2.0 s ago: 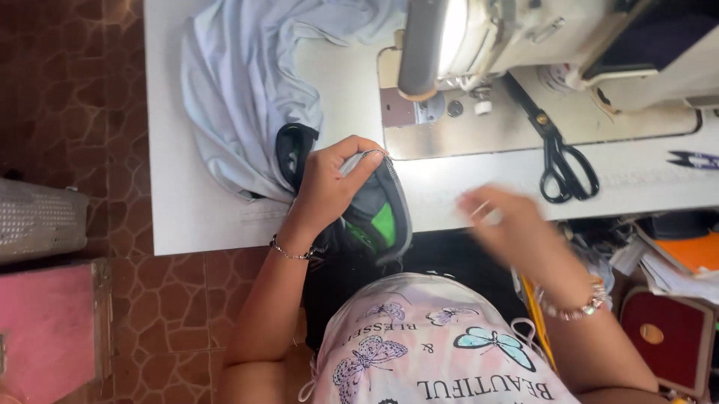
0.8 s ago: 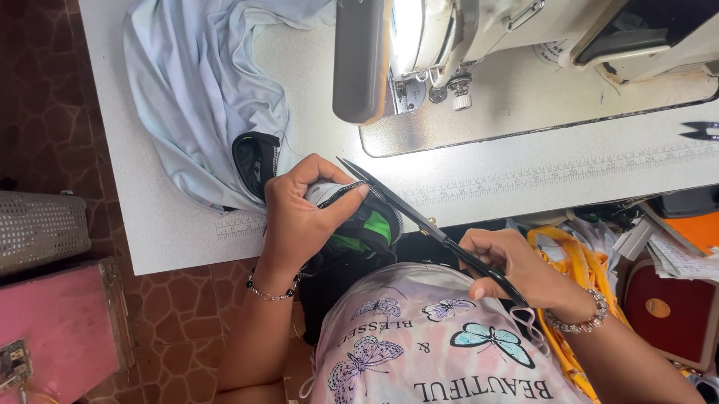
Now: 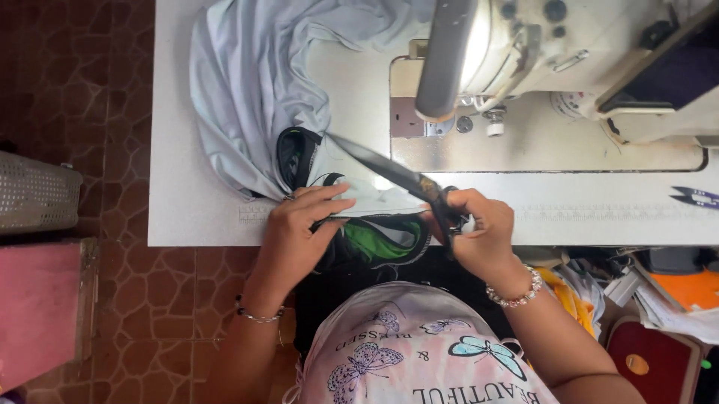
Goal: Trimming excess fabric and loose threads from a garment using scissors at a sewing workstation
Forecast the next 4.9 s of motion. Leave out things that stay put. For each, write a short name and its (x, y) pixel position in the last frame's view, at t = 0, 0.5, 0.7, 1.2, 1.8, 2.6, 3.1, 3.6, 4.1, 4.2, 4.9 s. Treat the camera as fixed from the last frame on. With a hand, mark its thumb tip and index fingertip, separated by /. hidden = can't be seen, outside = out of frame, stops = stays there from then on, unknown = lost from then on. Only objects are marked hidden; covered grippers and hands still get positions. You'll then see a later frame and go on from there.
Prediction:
large black tailor's scissors: (425, 189) (455, 237) (461, 253) (465, 218) (407, 182) (464, 258) (464, 259) (470, 262) (463, 259) (465, 260) (564, 154)
left hand: (346, 219)/(359, 207) (375, 190)/(351, 194) (387, 180)/(358, 184) (397, 200)/(395, 195) (347, 220)/(362, 205) (385, 195)/(363, 187) (383, 190)/(361, 185) (382, 194)/(370, 187) (387, 203)/(376, 195) (388, 202)/(379, 195) (376, 209)/(369, 196)
right hand: (419, 214)/(438, 213) (467, 287)/(470, 276) (485, 305)/(475, 293) (454, 270)/(473, 249) (419, 207)/(435, 200) (491, 307)/(476, 295) (481, 306)/(477, 296) (483, 308)/(482, 300) (475, 306)/(479, 296) (476, 304)/(483, 296) (550, 195)/(551, 164)

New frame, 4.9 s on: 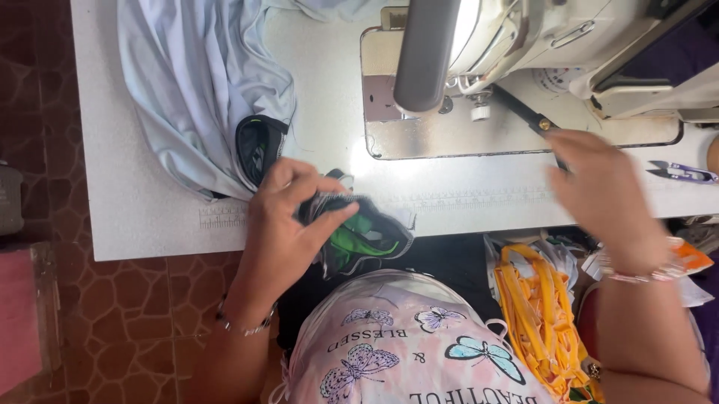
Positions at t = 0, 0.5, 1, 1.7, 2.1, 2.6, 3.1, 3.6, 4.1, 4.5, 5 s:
pale blue jersey with green print and black trim: (242, 132) (202, 92) (240, 135) (242, 130) (169, 151) (247, 90) (245, 98) (265, 102) (267, 104) (267, 81) (266, 67)
left hand: (353, 208)/(345, 194) (308, 119)/(280, 109) (339, 176)/(357, 165) (316, 193)/(336, 150) unknown
right hand: (535, 176)/(536, 143) (392, 216)/(361, 176) (429, 194)/(424, 168) (438, 166)/(430, 160) (327, 319)/(291, 324) (447, 150)/(437, 144) (423, 166)/(415, 163) (433, 191)/(420, 168) (430, 188)/(420, 163) (419, 160)/(418, 133) (421, 140)/(434, 130)

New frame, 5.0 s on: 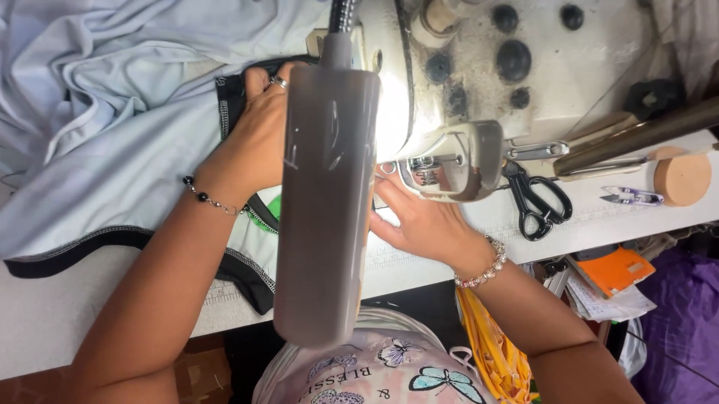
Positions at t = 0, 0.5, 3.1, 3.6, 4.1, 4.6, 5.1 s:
pale blue jersey with green print and black trim: (152, 140) (150, 153) (139, 143) (153, 152) (154, 168) (140, 194) (170, 169)
left hand: (310, 127)/(318, 135) (307, 128)/(318, 120) (339, 206)/(339, 193) (330, 204)/(337, 199) (342, 232)/(322, 252) (316, 318)/(314, 324) (361, 214)/(373, 178)
right hand: (365, 205)/(379, 191) (386, 213)/(378, 188) unknown

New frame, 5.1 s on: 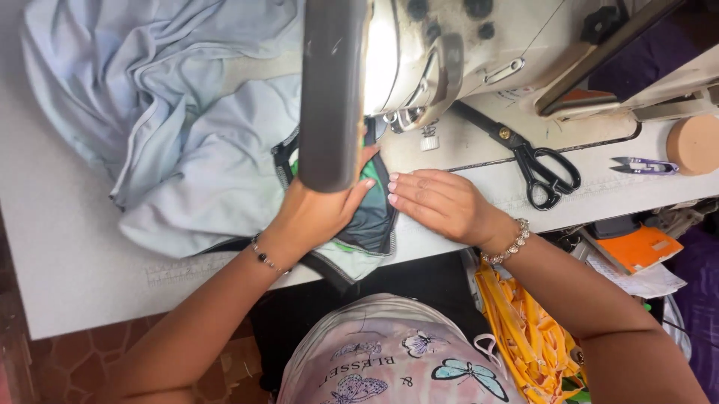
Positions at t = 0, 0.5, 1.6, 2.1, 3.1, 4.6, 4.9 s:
pale blue jersey with green print and black trim: (208, 137) (200, 134) (207, 141) (207, 143) (205, 138) (190, 125) (183, 133)
left hand: (370, 179)/(379, 145) (356, 177)/(358, 169) (336, 171)/(328, 184) (346, 181)/(340, 154) (345, 131)/(355, 110) (359, 130)/(349, 75) (235, 202)/(258, 177)
right hand: (399, 209)/(389, 202) (393, 202)/(394, 201) (385, 196)/(392, 199) (387, 188)/(397, 192) (385, 199)/(385, 199) (375, 174)/(366, 172) (377, 175)/(373, 172)

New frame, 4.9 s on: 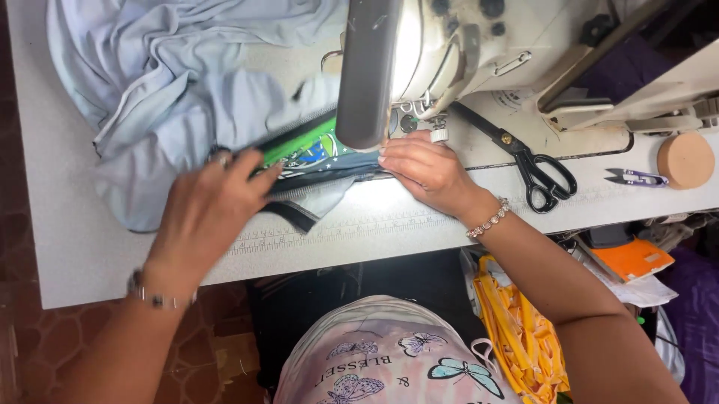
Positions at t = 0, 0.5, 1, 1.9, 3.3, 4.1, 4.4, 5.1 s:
pale blue jersey with green print and black trim: (208, 112) (233, 132) (235, 144) (250, 130) (239, 121) (246, 130) (242, 127) (236, 118)
left hand: (249, 182)/(273, 159) (406, 212)/(416, 161) (370, 206)/(368, 176) (383, 236)/(381, 204) (358, 162)/(329, 177) (377, 187)/(347, 179) (365, 178)/(340, 171) (358, 118)/(358, 117)
right hand: (383, 167)/(381, 163) (397, 205)/(389, 199) (398, 194)/(390, 195) (380, 154)/(370, 151) (390, 182)/(406, 183) (389, 190)/(403, 193) (386, 184)/(404, 186) (388, 173)/(396, 167)

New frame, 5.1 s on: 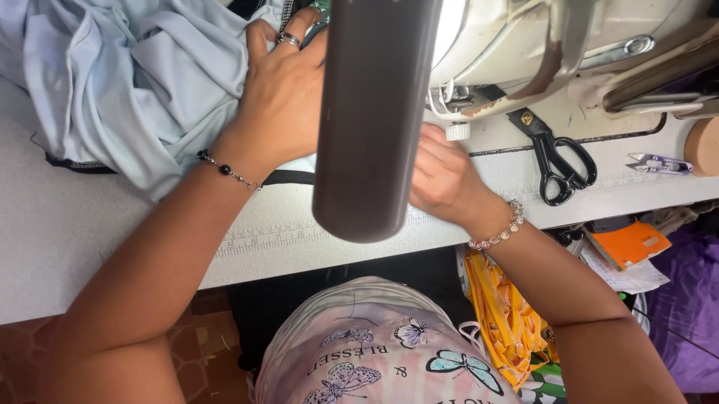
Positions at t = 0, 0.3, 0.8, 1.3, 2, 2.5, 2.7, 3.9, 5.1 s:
pale blue jersey with green print and black trim: (174, 90) (171, 80) (173, 67) (168, 69) (159, 67) (156, 64) (156, 51) (181, 108) (165, 90)
left hand: (345, 89)/(346, 86) (336, 87)/(346, 92) (336, 96)/(355, 52) (351, 81)/(350, 53) (368, 185)/(325, 184) (348, 157)/(344, 138) (299, 108)/(315, 86) (360, 207)/(359, 153) (349, 189)/(307, 196)
right hand: (383, 167)/(393, 157) (415, 152)/(426, 178) (405, 155)/(415, 170) (396, 157)/(399, 152) (387, 163)/(378, 165) (399, 142)/(385, 144) (397, 138)/(391, 130) (392, 205)/(376, 196) (388, 171)/(381, 170)

